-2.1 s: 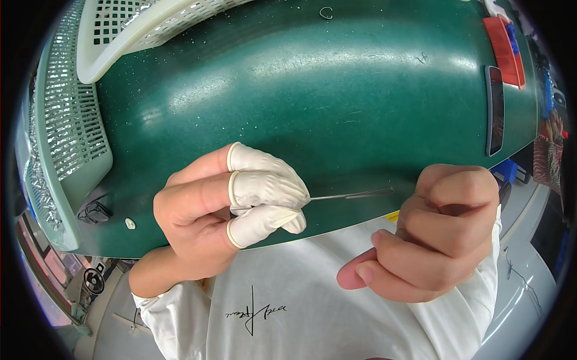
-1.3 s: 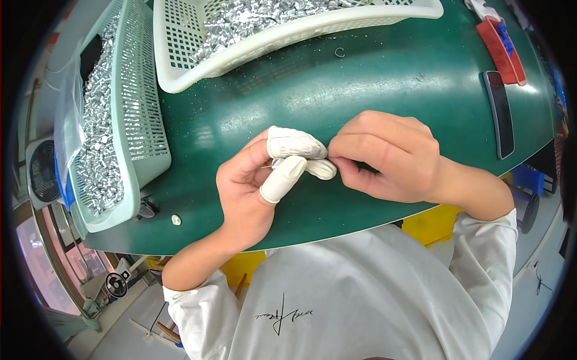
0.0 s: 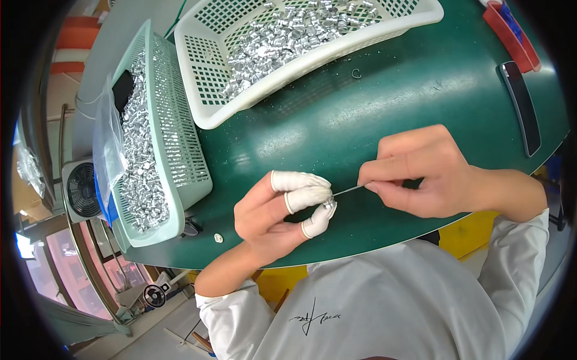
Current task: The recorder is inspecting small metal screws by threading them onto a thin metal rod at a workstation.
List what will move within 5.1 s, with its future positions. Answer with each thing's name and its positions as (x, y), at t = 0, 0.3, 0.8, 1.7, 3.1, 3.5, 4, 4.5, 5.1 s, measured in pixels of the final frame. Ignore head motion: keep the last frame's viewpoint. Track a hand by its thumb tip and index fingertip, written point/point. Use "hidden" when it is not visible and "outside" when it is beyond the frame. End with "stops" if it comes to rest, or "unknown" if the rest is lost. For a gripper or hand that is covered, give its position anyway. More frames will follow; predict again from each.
thin metal rod: (357, 187) (359, 193) (358, 186) (353, 182) (357, 187) (361, 217) (356, 153) (357, 165) (360, 168)
small silver screw: (329, 202) (331, 200) (333, 199) (342, 190) hidden hidden hidden hidden (305, 178)
left hand: (325, 200)/(326, 186) (324, 204)/(325, 195) (329, 206)/(326, 186) (335, 196)/(332, 180) (333, 202)/(334, 192) (338, 232)/(342, 226) (244, 191)/(238, 185) (252, 195)/(251, 184) (299, 191)/(298, 170)
right hand: (380, 180)/(367, 180) (377, 185)/(367, 185) (381, 180)/(367, 176) (369, 178)/(364, 174) (375, 182)/(370, 182) (380, 207)/(372, 207) (376, 151)/(372, 150) (373, 163)/(371, 161) (376, 165)/(372, 162)

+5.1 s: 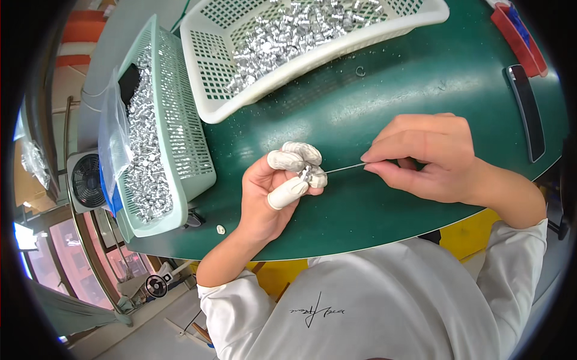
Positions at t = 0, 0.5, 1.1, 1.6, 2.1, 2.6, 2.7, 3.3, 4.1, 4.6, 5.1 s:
thin metal rod: (360, 165) (365, 171) (360, 170) (355, 172) (357, 187) (359, 187) (358, 179) (363, 152) (359, 157) (361, 139) (368, 140)
small silver screw: (306, 173) (311, 184) (320, 180) (331, 183) hidden hidden hidden hidden hidden hidden hidden
white rubber finger cot: (220, 229) (220, 229) (220, 229) (220, 229) (220, 229) (220, 229) (220, 229) (220, 229) (220, 229) (220, 229) (271, 205)
left hand: (300, 185)/(299, 164) (314, 199)/(293, 179) (316, 192)/(310, 180) (330, 189)/(326, 171) (341, 197)/(339, 190) (339, 197)/(340, 192) (334, 196)/(332, 191) (265, 196)/(256, 188) (239, 91)/(235, 78) (216, 245)/(206, 234) (228, 225)/(222, 211)
right hand: (376, 162)/(372, 158) (389, 163)/(372, 160) (382, 165)/(376, 164) (370, 173)/(365, 170) (372, 180)/(364, 177) (376, 177)/(364, 178) (379, 172)/(366, 174) (380, 144)/(372, 148) (375, 151)/(367, 149) (377, 140)/(369, 135) (378, 150)/(362, 133)

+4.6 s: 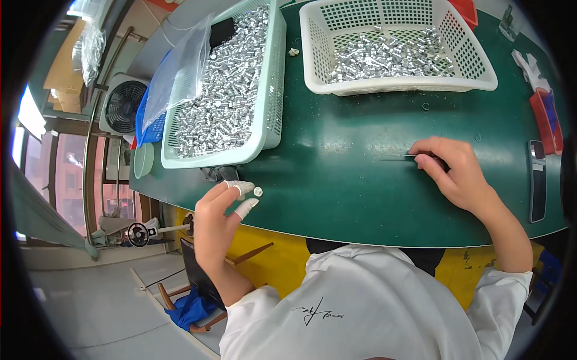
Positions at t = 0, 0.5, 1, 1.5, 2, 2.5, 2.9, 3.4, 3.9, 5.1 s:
thin metal rod: (410, 156) (415, 158) (416, 187) (419, 180) (417, 190) (419, 194) (440, 168) (441, 172) (429, 171) (408, 187)
white rubber finger cot: (258, 192) (321, 183) (396, 173) (416, 174) (409, 186) (413, 188) (421, 186) (413, 189) (418, 187) (412, 192)
left hand: (250, 202)/(248, 187) (266, 190)/(267, 175) (392, 175)/(392, 162) (383, 173)/(391, 165) (380, 172)/(388, 167) (382, 179)/(391, 169) (382, 180)/(392, 173) (382, 184)/(392, 176) (383, 186)/(392, 180) (405, 202)/(409, 192)
right hand: (422, 160)/(417, 155) (420, 169)/(414, 151) (409, 187)/(415, 167) (419, 178)/(417, 172) (418, 191)/(419, 184) (419, 186)/(404, 176) (421, 183)/(437, 174) (410, 191)/(432, 180) (429, 189)/(435, 184) (423, 181)/(424, 179)

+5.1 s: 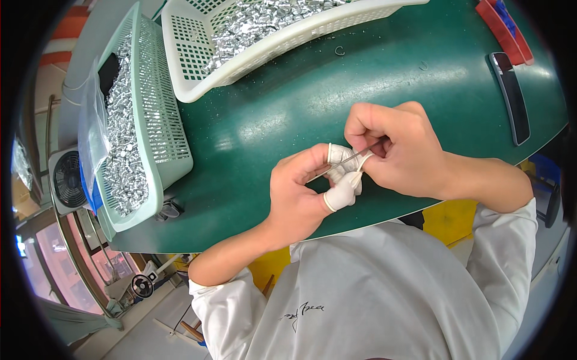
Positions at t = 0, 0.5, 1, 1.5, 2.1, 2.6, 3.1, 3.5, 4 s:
thin metal rod: (350, 159) (353, 160) (356, 161) (389, 122) (375, 128) (336, 136) (340, 135) (338, 143) (334, 135)
white rubber finger cot: (358, 163) (358, 154) (356, 156) (363, 158) (355, 164) (351, 176) (349, 173) (351, 182) (339, 181)
left hand: (353, 177)/(354, 165) (352, 187)/(352, 168) (337, 167)/(328, 151) (281, 137)/(300, 139) (305, 153)/(311, 148) (355, 185)/(355, 160) (351, 184)/(349, 158) (363, 195)/(356, 161) (366, 193)/(357, 167)
right hand: (368, 144)/(367, 143) (359, 146)/(363, 139) (364, 149)/(372, 147) (347, 165)/(386, 142) (346, 166)/(361, 145) (346, 167)/(326, 133) (358, 165)/(332, 137) (341, 173)/(330, 141) (344, 164)/(328, 127)

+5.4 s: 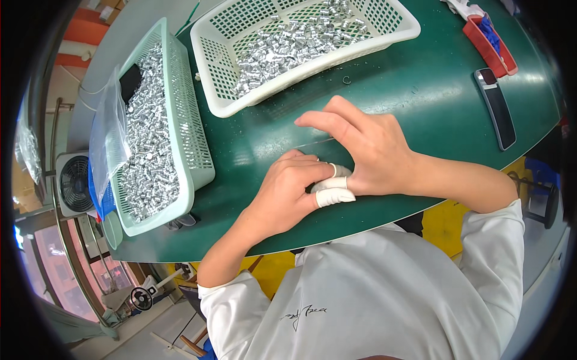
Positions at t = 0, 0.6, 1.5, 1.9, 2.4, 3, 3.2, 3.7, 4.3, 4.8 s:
thin metal rod: (323, 141) (315, 138) (314, 136) (328, 136) (343, 165) (351, 110) (356, 112) (354, 121) stops
white rubber finger cot: (330, 184) (342, 192) (344, 209) (356, 179) (352, 168) (377, 122) (371, 130) (367, 138) (362, 142) (366, 139)
left hand: (348, 208)/(333, 184) (369, 209)/(353, 182) (325, 166)/(299, 157) (246, 132)/(235, 118) (281, 138)/(288, 122) (244, 130)/(251, 122) (229, 133)/(223, 116) (221, 89)/(211, 81) (218, 90)/(211, 82) (222, 92)/(214, 85)
right hand: (323, 166)/(307, 124) (326, 155)/(288, 137) (332, 217)/(307, 131) (341, 184)/(325, 120) (343, 171)/(329, 159) (355, 117)/(316, 124) (353, 128)/(332, 136) (347, 138)/(342, 146) (342, 144)/(336, 152) (346, 143)/(342, 151)

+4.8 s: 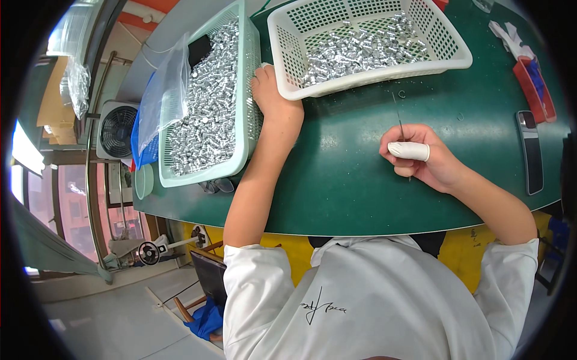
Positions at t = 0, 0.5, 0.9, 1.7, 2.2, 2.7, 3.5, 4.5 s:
thin metal rod: (401, 131) (420, 113) (417, 111) (412, 116) (411, 118) (406, 136) (398, 132) (380, 181)
white rubber finger cot: (408, 151) (431, 135) (430, 133) (423, 141) (422, 141) (406, 158) (393, 161) (375, 197)
white rubber finger cot: hidden hidden hidden hidden hidden (296, 121) hidden (360, 173)
left hand: (288, 80)/(282, 72) (298, 83)/(287, 65) (306, 69)/(301, 59) (309, 70)/(290, 49) (294, 66)/(283, 53) (292, 162)/(290, 124) (343, 163)/(353, 147) (358, 179)/(366, 152)
right hand: (391, 150)/(386, 156) (414, 131)/(412, 125) (415, 130)/(415, 123) (405, 136)/(408, 135) (403, 139)/(403, 139) (387, 158)/(379, 147) (378, 160)/(384, 156) (360, 202)/(348, 178)

